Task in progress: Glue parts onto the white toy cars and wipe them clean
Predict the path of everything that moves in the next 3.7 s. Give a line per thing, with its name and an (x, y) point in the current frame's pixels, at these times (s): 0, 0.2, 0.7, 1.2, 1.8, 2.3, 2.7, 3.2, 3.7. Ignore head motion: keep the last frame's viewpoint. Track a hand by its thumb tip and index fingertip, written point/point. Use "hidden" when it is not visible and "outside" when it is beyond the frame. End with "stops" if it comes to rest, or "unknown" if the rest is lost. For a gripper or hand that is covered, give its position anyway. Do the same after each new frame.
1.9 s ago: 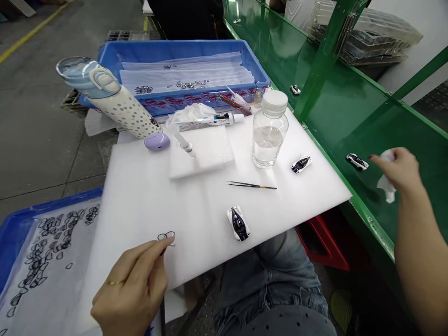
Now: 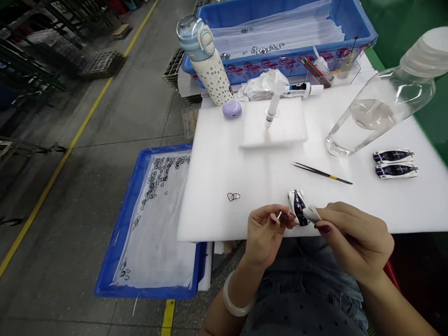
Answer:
white wiping cloth: (312, 215) (293, 218) (295, 222) (376, 220) (321, 214) (322, 212) (321, 211) (344, 187) (344, 187)
small black-rimmed clear window part: (279, 216) (282, 216) (289, 218) (296, 220) hidden hidden hidden hidden hidden
left hand: (278, 215)/(285, 212) (284, 220)/(287, 214) (284, 221)/(288, 216) (302, 224)/(299, 213) (299, 213)/(298, 200) (301, 219)/(302, 194) (306, 227)/(309, 197) (300, 212)/(307, 197) (276, 203)/(280, 185)
right hand: (317, 223)/(307, 212) (301, 226)/(285, 219) (300, 230)/(288, 227) (378, 206)/(368, 200) (313, 210)/(310, 208) (316, 210)/(315, 210) (325, 210)/(319, 202) (313, 223)/(306, 214) (300, 211)/(301, 185)

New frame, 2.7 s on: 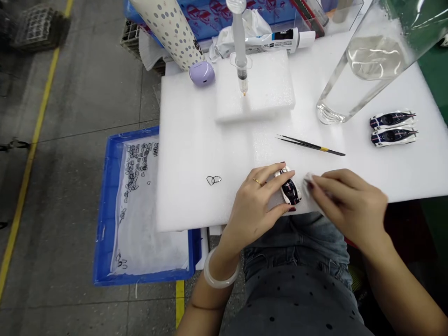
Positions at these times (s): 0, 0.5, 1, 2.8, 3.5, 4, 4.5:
white and navy toy car: (394, 137) (394, 137) (394, 137) (294, 181) (292, 181) (291, 181) (287, 189)
white wiping cloth: (312, 187) (338, 158) stops
glue syringe with orange tip: (240, 45) (240, 45) (240, 45) (357, 156) (349, 160) (355, 164) (325, 42)
left hand: (296, 205)/(298, 173) (289, 190)/(296, 173) (259, 182)/(263, 160) (300, 188)/(287, 172) (299, 187)/(285, 172) (301, 187)/(287, 171) (294, 201)/(286, 175)
right hand: (316, 186)/(309, 178) (303, 200)/(295, 192) (288, 189)/(288, 160) (308, 150)/(342, 191) (294, 157)/(343, 187) (273, 181)/(340, 183) (281, 40)/(279, 84)

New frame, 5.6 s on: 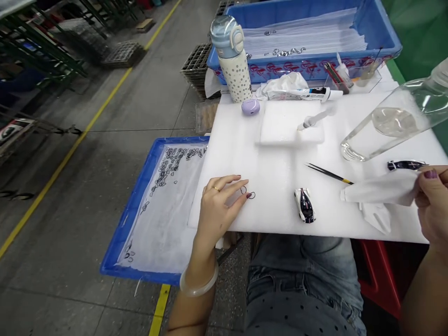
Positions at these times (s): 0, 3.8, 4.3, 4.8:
white wiping cloth: (382, 196) (393, 293) (372, 260) (366, 268)
small black-rimmed clear window part: (251, 195) (259, 206) stops
left hand: (247, 191)/(250, 182) (381, 273)/(374, 261) unknown
right hand: (411, 174)/(413, 176) (393, 261)/(392, 270) (365, 249)/(369, 262) (355, 260)/(360, 267)

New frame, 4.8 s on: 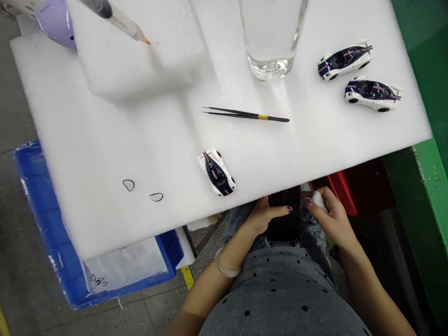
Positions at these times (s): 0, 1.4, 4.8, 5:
white wiping cloth: (319, 200) (384, 280) hidden hidden
black smartphone: hidden (331, 255) hidden outside
right hand: (304, 200)/(312, 202) (364, 251)/(371, 243) unknown

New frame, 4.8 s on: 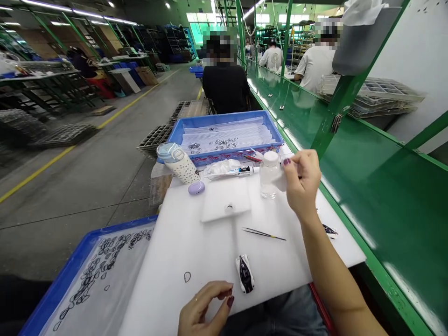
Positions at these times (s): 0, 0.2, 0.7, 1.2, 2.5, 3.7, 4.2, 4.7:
white wiping cloth: (283, 175) (286, 228) (339, 205) (302, 249) (268, 270) stops
left hand: (232, 293)/(230, 289) (226, 285)/(224, 283) (219, 279)/(219, 274) (226, 280)/(231, 273) (238, 287)/(241, 279) (237, 281)/(237, 281) (238, 284)/(237, 269) (239, 281)/(240, 261)
right hand: (285, 163)/(285, 173) (281, 210)/(286, 218) (359, 182)/(354, 198) (289, 245)/(293, 250) (255, 273)/(253, 271) (248, 270)/(251, 271) stops

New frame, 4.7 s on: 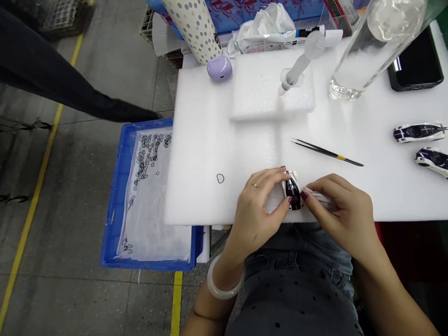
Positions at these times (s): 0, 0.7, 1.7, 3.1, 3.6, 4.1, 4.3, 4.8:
white and navy toy car: (292, 190) (303, 194) (306, 197) hidden hidden hidden hidden hidden
white and navy toy car: (433, 161) (433, 161) (433, 161) (436, 168) (293, 179) (299, 201) (303, 201) (310, 194)
white wiping cloth: (316, 196) (306, 205) (369, 162) stops
glue syringe with orange tip: (300, 66) (300, 66) (300, 66) (300, 66) (300, 66) (264, 107) (301, 52) outside
left hand: (287, 198)/(294, 177) (294, 195)/(302, 181) (290, 194)/(304, 184) unknown
right hand: (306, 193)/(306, 194) (309, 213)/(304, 209) (334, 207)/(325, 201) outside (301, 167)/(293, 163) (270, 105)/(269, 106) (293, 69)/(289, 88) unknown

